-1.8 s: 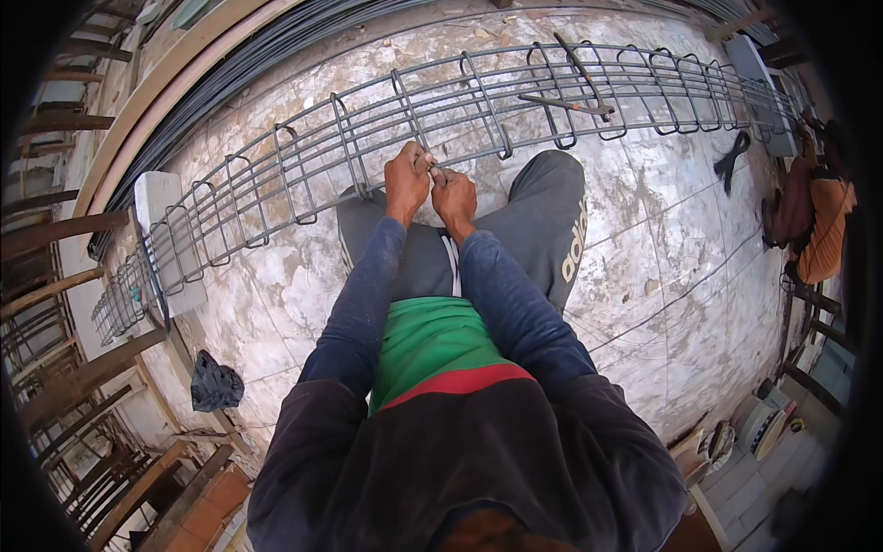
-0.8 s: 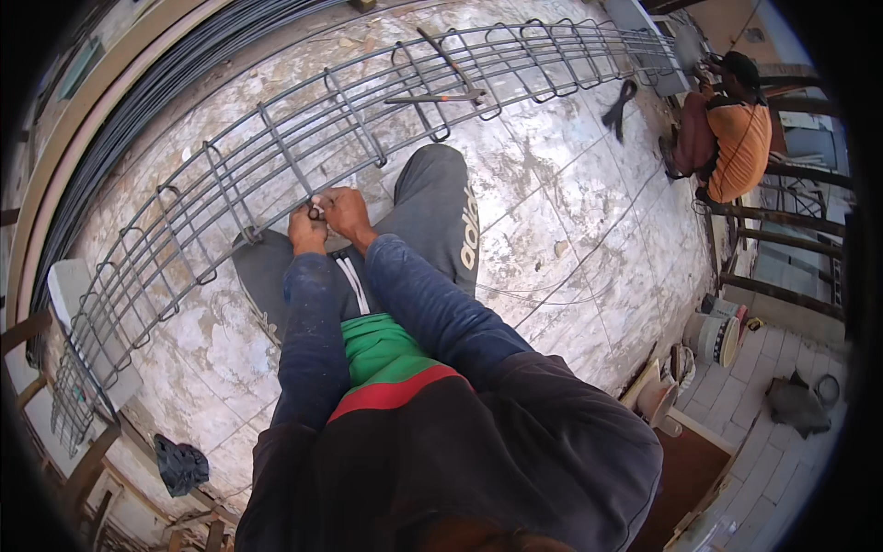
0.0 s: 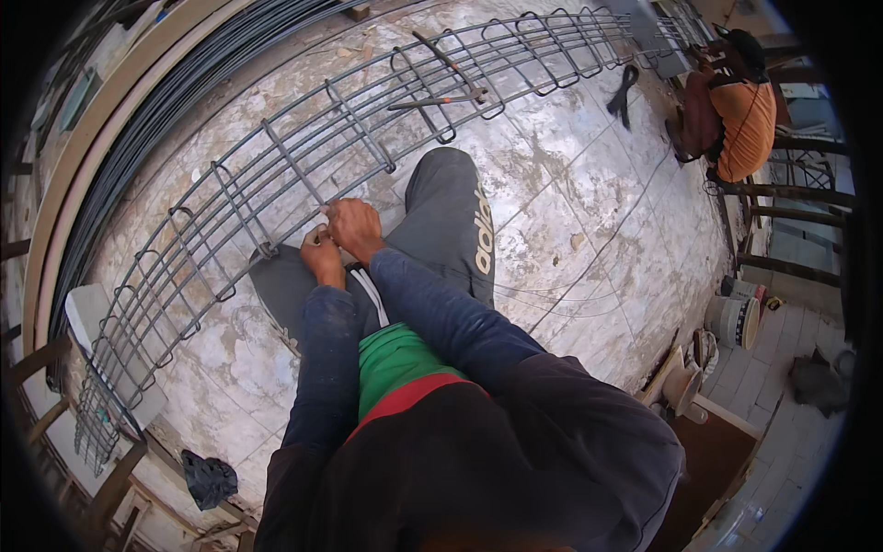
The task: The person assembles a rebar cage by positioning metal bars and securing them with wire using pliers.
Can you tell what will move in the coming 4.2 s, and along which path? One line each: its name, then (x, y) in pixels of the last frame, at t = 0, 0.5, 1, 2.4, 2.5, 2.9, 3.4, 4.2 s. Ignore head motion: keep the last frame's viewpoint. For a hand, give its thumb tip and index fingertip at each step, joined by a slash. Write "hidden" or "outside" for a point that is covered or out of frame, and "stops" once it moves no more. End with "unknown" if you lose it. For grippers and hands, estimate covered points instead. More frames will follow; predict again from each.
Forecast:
thin tie wire: (326, 221) (333, 208) (329, 201) (332, 190) (332, 190) (344, 206) (360, 239) hidden
left hand: (330, 226)/(330, 225) (330, 197)/(330, 202) (323, 193)/(322, 193) (338, 202)/(336, 196) (338, 203)/(337, 196) (334, 204)/(336, 203) (341, 208)/(337, 201) (331, 219)/(329, 218)
right hand: (326, 211)/(335, 214) (338, 203)/(347, 210) (335, 202)/(344, 206) (334, 178)/(338, 175) (332, 177)/(337, 174) (352, 208)/(355, 202) (361, 256)/(352, 246) (407, 110)/(419, 105)

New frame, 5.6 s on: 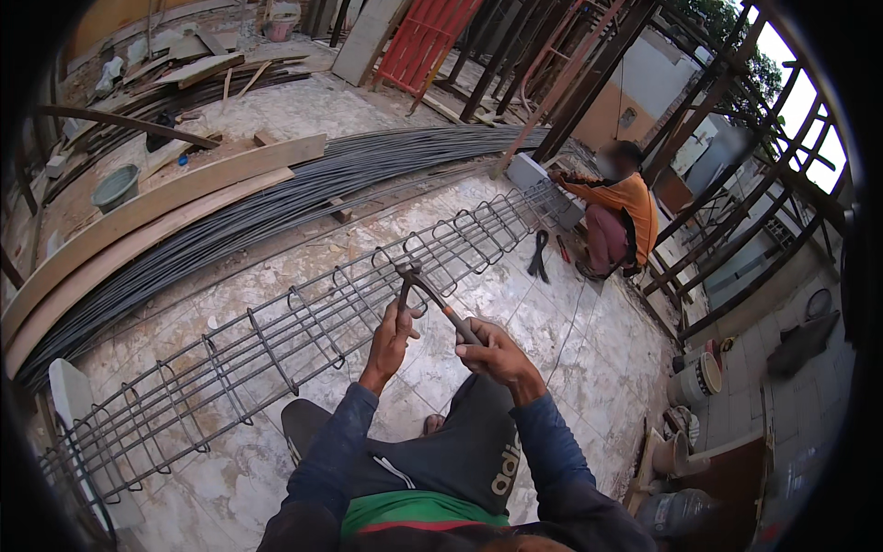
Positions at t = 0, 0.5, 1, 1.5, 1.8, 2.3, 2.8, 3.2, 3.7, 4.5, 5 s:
metal pliers with orange-banded handles: (439, 304) (417, 364) (381, 351) (372, 352) (374, 354) (368, 378) (365, 388) (366, 384) (368, 385) (377, 389) (386, 388)
thin tie wire: hidden (378, 364) (360, 365) (361, 362) hidden hidden hidden hidden hidden hidden hidden
left hand: (405, 312)/(406, 302) (378, 373)/(381, 378) (366, 369)/(367, 367) (369, 371)/(367, 364) (350, 350)/(344, 351) (332, 306)/(304, 286) (329, 308)/(304, 286) (328, 305)/(304, 286) (329, 323)/(324, 293) (372, 390)/(371, 387) (377, 384)/(378, 379)
right hand: (454, 347)/(465, 345) (436, 398)/(427, 384) (412, 362)/(403, 361) (396, 356)/(395, 358) (396, 358)/(396, 348) (381, 399)/(390, 405) (371, 407)/(376, 407) (373, 401)/(381, 408) (368, 416)/(371, 417) (381, 406)/(399, 404) (390, 407)/(400, 403)

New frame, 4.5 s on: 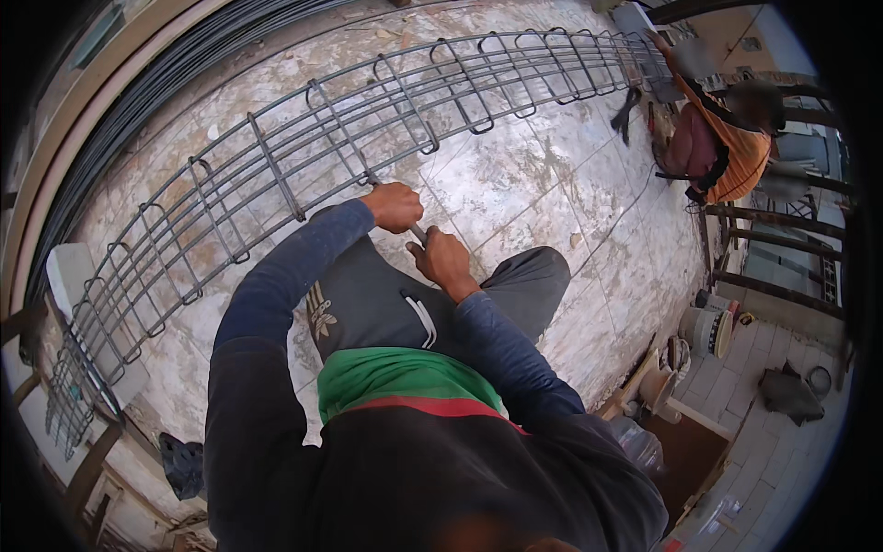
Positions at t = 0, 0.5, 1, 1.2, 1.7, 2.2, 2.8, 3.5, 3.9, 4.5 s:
metal pliers with orange-banded handles: (408, 224) (421, 226) (414, 212) (411, 206) (412, 215) (404, 209) (413, 201) (410, 202) (415, 221) (436, 240)
thin tie wire: hidden hidden hidden hidden (386, 191) (385, 191) (386, 192) (383, 195) (386, 200) (456, 213)
left hand: (402, 222)/(402, 217) (410, 216)/(413, 210) (404, 218)/(419, 208) (391, 209)/(388, 196) (389, 193)/(393, 196) (395, 197)/(401, 200) (399, 194)/(399, 193) (396, 201)/(398, 197) (402, 198)/(401, 199) (431, 194)/(432, 194)
right hand: (409, 247)/(432, 246) (420, 253)/(433, 247) (417, 236)/(443, 237) (421, 233)/(440, 237) (411, 243)/(422, 255) (414, 239)/(429, 248) (437, 229)/(444, 230) (422, 230)/(441, 231) (418, 234)/(424, 255) (450, 263)/(447, 233)

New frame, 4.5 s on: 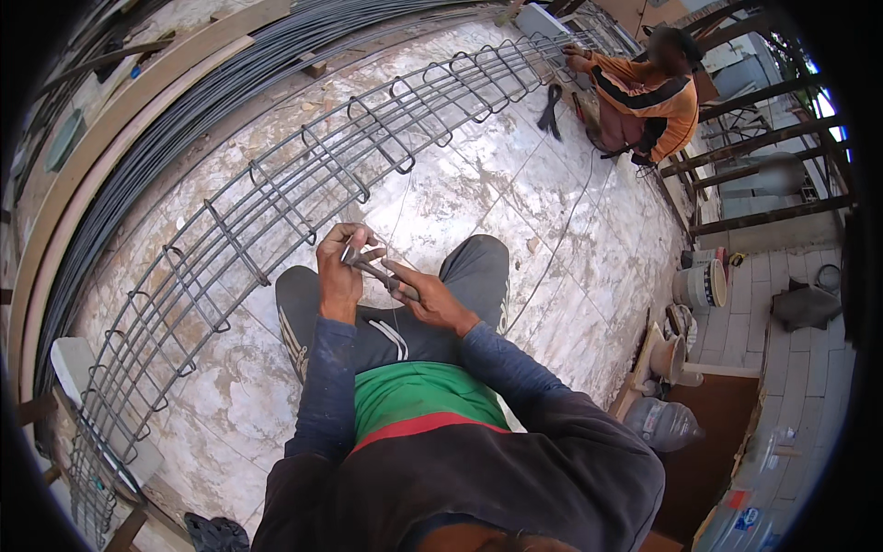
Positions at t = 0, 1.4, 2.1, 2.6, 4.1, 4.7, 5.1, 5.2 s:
thin tie wire: (385, 243) (382, 269) (341, 254) (361, 232) (539, 231) (382, 235) (364, 248) (370, 249)
left hand: (359, 232)/(361, 232) (336, 244)/(329, 246) (262, 235)/(261, 241) (309, 206)/(307, 210) (166, 192)/(162, 198) (273, 189)/(279, 187) (291, 182)/(295, 185) (301, 179)/(305, 184)
right hand: (396, 291)/(387, 265) (430, 271)/(426, 216) (367, 257)/(365, 254) (375, 246)/(379, 239) (547, 227)/(543, 223) (413, 244)/(406, 234) (409, 285)/(398, 278) (413, 290)/(400, 285)

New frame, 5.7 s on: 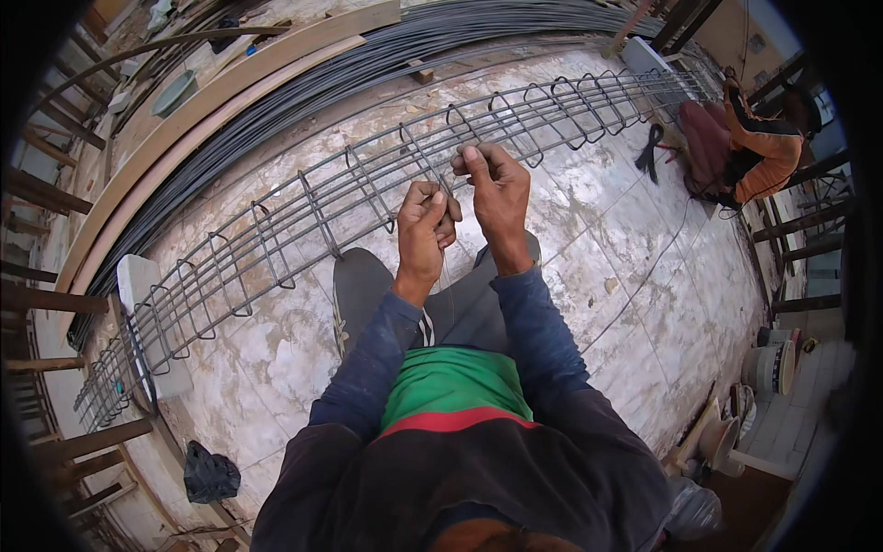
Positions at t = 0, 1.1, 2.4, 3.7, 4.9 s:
thin tie wire: (447, 181) (435, 203) (620, 199) (443, 268) (436, 322)
left hand: (438, 190)/(441, 192) (433, 199)/(435, 202) (542, 290)/(532, 314) (429, 251)/(431, 239) (419, 314)/(430, 314)
right hand: (469, 153)/(463, 146) (446, 197)/(444, 189) (723, 110)/(712, 111) (447, 267)/(452, 269) (446, 320)/(447, 330)

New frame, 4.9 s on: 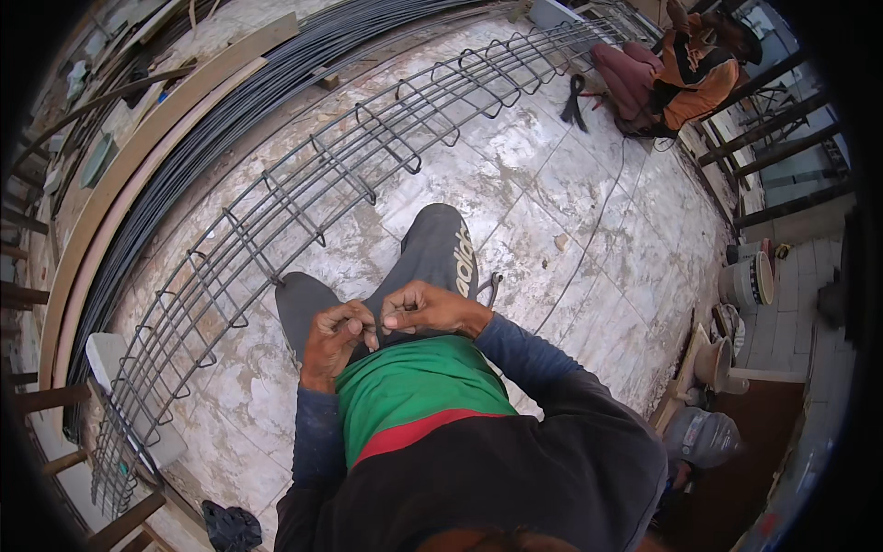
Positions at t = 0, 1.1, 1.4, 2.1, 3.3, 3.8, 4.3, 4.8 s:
thin tie wire: (378, 327) (342, 293) (339, 270) (328, 227) (317, 191) (321, 185) (289, 186) (288, 181)
left hand: (358, 324)/(370, 321) (323, 285)/(319, 290) (317, 264)/(315, 268) (268, 179)/(255, 175) (278, 176)/(275, 180) (272, 187)/(272, 178) (275, 172)/(273, 184) (283, 167)/(283, 172)
right hand: (388, 323)/(393, 332) (359, 295)/(360, 290) (356, 273)/(352, 271) (338, 228)/(340, 228) (327, 189)/(330, 190) (329, 181)/(329, 181) (298, 174)/(304, 174) (295, 176)/(296, 178)

